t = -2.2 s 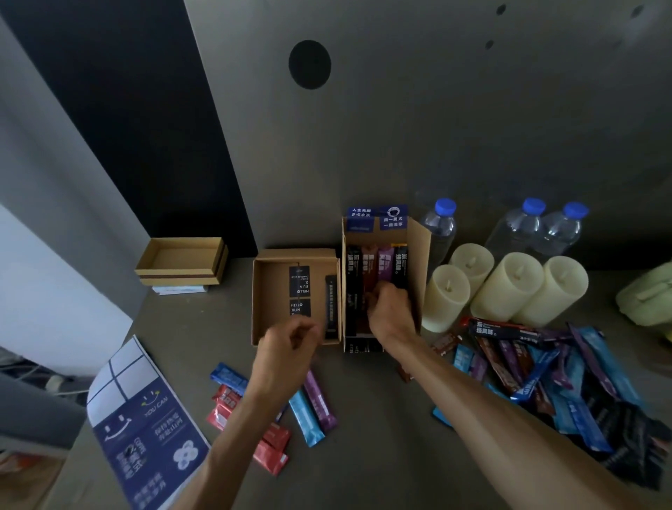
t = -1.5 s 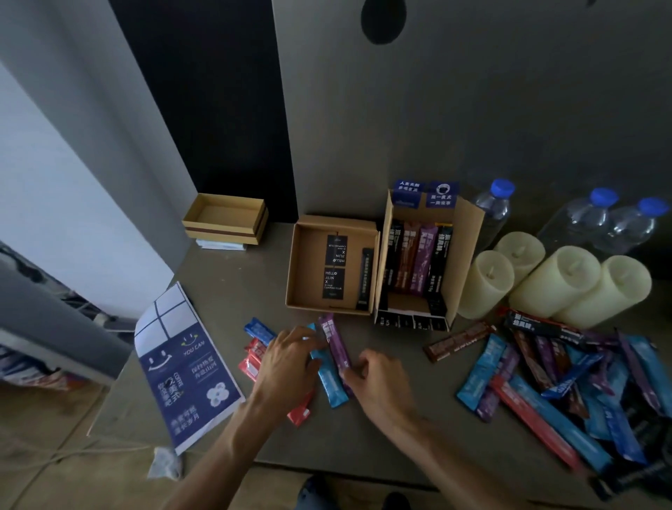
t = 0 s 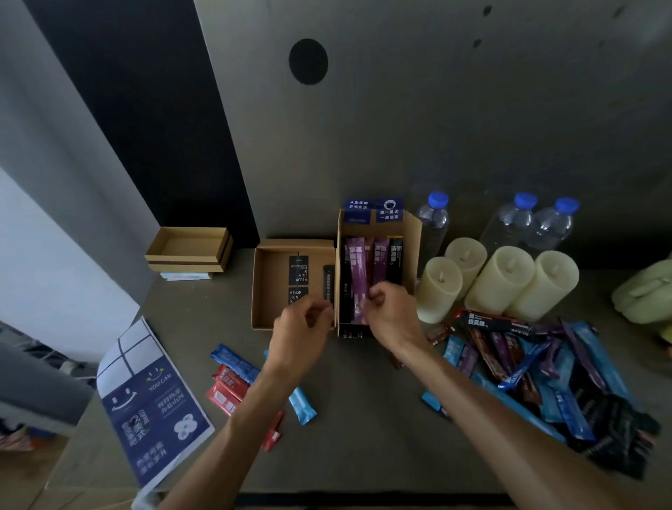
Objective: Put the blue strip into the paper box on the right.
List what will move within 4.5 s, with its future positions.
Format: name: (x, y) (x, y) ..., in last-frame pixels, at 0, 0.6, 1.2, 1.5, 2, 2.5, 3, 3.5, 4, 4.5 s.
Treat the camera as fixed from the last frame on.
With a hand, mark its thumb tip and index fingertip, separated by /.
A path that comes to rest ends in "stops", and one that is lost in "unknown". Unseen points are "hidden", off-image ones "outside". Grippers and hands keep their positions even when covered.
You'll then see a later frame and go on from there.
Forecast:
purple stick sachet: (358, 278) (349, 265) stops
light blue stick sachet: (298, 400) (298, 400) (298, 400) (298, 400) (296, 375) (326, 345) (353, 329) (349, 315) (362, 306) (367, 263)
left hand: (329, 308)/(334, 306) (301, 321)/(308, 318) (278, 336)/(285, 334) (264, 372)/(286, 354) (283, 367)/(291, 354) (297, 325)/(301, 319) (325, 350)/(329, 354) (323, 338)/(331, 345) (354, 284)/(357, 283) (335, 280)/(342, 273)
right hand: (361, 298)/(362, 303) (353, 289)/(353, 289) (353, 280)/(362, 279) (300, 382)/(309, 390) (312, 382)/(314, 380) (358, 360)/(352, 357) (392, 290)/(385, 303) (378, 293)/(376, 295) (378, 344)/(378, 335) (372, 290)/(368, 286)

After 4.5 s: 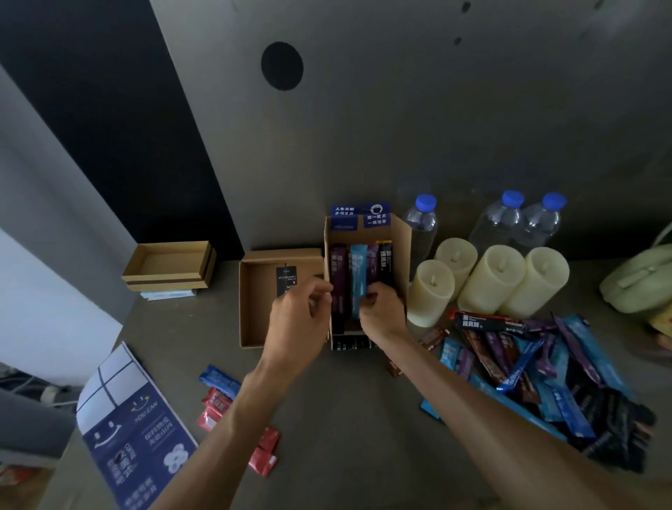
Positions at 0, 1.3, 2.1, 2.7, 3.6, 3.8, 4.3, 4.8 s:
light blue stick sachet: (358, 278) (396, 271) stops
light blue stick sachet: (448, 356) (448, 356) (457, 372) (454, 365) (444, 355) (415, 283) (407, 264) (408, 259)
left hand: (326, 294)/(332, 286) (432, 389)/(425, 383) (436, 396)/(429, 386) (426, 388)/(425, 391) (403, 325)/(407, 327) (371, 278)/(375, 279) (365, 272)/(365, 269) (370, 291)/(368, 276)
right hand: (364, 298)/(359, 294) (475, 358)/(465, 362) (455, 347)/(453, 349) (451, 336)/(447, 338) (418, 374)/(418, 369) (426, 377)/(428, 374) (450, 385)/(448, 387) (464, 369)/(463, 371)

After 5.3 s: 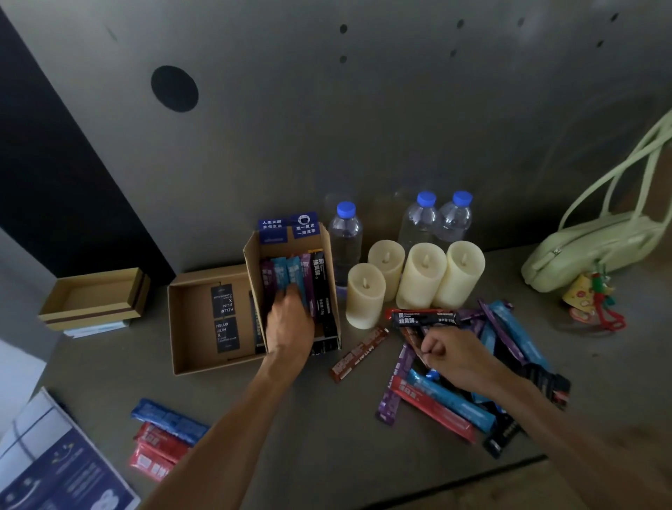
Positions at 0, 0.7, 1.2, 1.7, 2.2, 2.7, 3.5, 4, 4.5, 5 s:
red stick sachet: (432, 408) (410, 392) (367, 373) (336, 373) (307, 324) (320, 287) stops
purple stick sachet: (395, 385) (395, 385) (395, 385) (395, 385) (395, 385) (395, 385) (395, 385) (377, 371) (369, 369) (341, 357)
left hand: (301, 310)/(298, 294) (327, 343)/(330, 328) (365, 367)/(369, 368) (338, 361)/(338, 365) (308, 326)/(312, 325) (318, 291)/(318, 286) (316, 303)/(318, 289) (314, 310)/(319, 296) (357, 334)/(351, 321) (344, 321)/(345, 322)
right hand: (426, 356)/(423, 357) (403, 399)/(413, 390) (364, 389)/(373, 381) (346, 387)/(348, 393) (355, 381)/(352, 372) (384, 385)/(382, 380) (376, 381)/(393, 364) (387, 388)/(401, 378) (398, 375)/(390, 374) (372, 378)/(366, 386)

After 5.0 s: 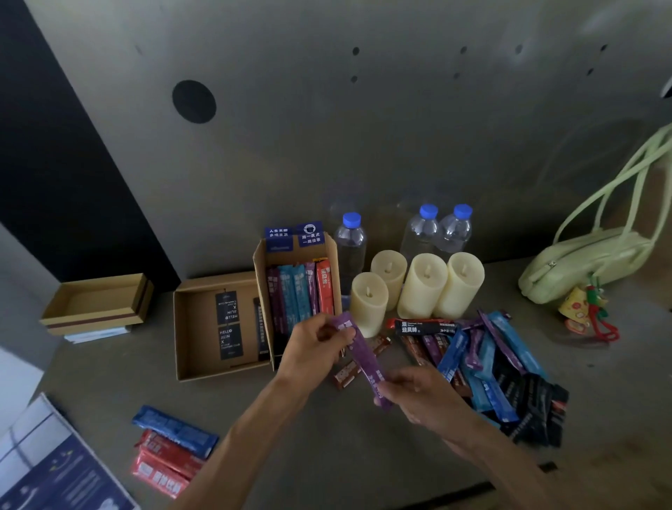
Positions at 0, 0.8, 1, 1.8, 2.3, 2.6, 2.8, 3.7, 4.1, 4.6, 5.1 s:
purple stick sachet: (362, 358) (309, 309) (313, 293) (312, 288) (314, 286) stops
dark blue stick sachet: (453, 354) (453, 354) (453, 354) (453, 354) (453, 354) (453, 354) (453, 354) (448, 366) (443, 336) (383, 304) (371, 294)
left hand: (351, 329)/(352, 329) (306, 314)/(311, 315) (308, 301)/(307, 296) (311, 308)/(309, 297) (308, 327)/(303, 274) (312, 324)/(303, 272) (340, 330)/(329, 291) (409, 379)/(413, 377) (414, 333)/(418, 332) (380, 320)/(378, 320) (346, 339)/(351, 335)
right hand: (378, 385)/(372, 393) (351, 381)/(350, 376) (358, 392)/(358, 390) (373, 386)/(373, 392) (397, 380)/(395, 385) (448, 351)/(442, 355) (465, 367)/(442, 344) (458, 378)/(440, 360) (437, 352)/(436, 344) (385, 345)/(383, 351) (396, 283)/(391, 283)

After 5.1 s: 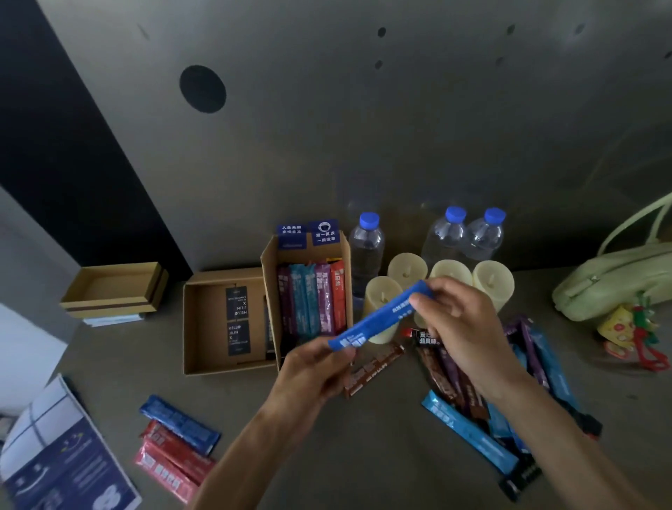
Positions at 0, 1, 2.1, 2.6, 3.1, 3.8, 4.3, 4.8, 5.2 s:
dark blue stick sachet: (381, 317) (324, 292) (337, 295) stops
light blue stick sachet: (469, 431) hidden (452, 419) (459, 425) (423, 375) (308, 327) (283, 299) (284, 300) (273, 305)
left hand: (354, 353)/(360, 347) (327, 309)/(324, 287) (354, 335)/(351, 337) (426, 408)/(424, 405) (413, 346)/(408, 359) (273, 328)/(274, 319) (268, 327)/(269, 318) (262, 332)/(267, 325) (156, 396)/(160, 391)
right hand: (413, 296)/(407, 297) (395, 374)/(396, 376) (456, 417)/(464, 415) (456, 422)/(468, 421) (424, 408)/(440, 424) (313, 353)/(319, 347) (294, 324)/(295, 327) (297, 319)/(299, 320) (269, 348)/(274, 356)

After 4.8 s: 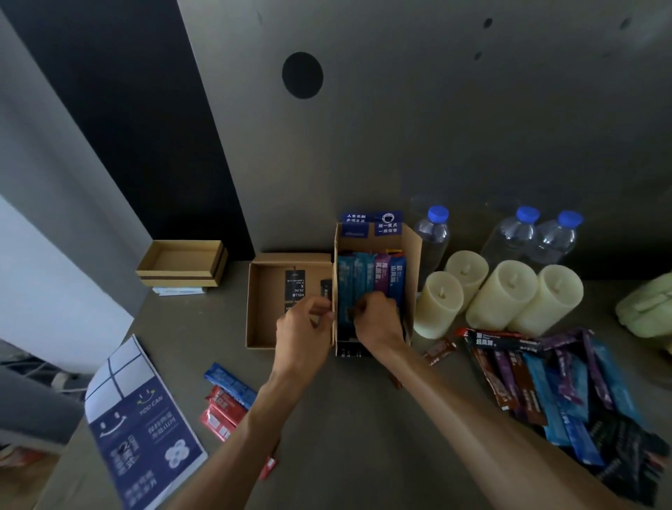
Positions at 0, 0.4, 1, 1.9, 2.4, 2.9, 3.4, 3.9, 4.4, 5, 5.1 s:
dark blue stick sachet: (232, 386) (232, 386) (235, 387) (303, 351) (345, 337) (366, 288) (360, 287) stops
red stick sachet: (228, 406) (228, 406) (228, 406) (228, 406) (228, 406) (228, 406) (228, 406) (228, 406) (228, 406) (250, 418) (252, 413)
left hand: (328, 313)/(332, 307) (226, 363)/(230, 359) (208, 366)/(206, 381) (291, 310)/(292, 320) (346, 343)/(347, 339) (335, 310)/(333, 311) (335, 309)/(334, 309) (307, 323)/(310, 324) (226, 394)/(223, 379) (224, 394)/(228, 387) (229, 389)/(235, 384)
right hand: (354, 306)/(355, 307) (336, 329)/(341, 337) (245, 397)/(250, 396) (304, 375)/(299, 376) (346, 366)/(348, 377) (368, 306)/(365, 306) (366, 311)/(369, 301) (367, 309)/(369, 302) (287, 404)/(291, 407) (267, 432)/(276, 424) (273, 428)/(282, 423)

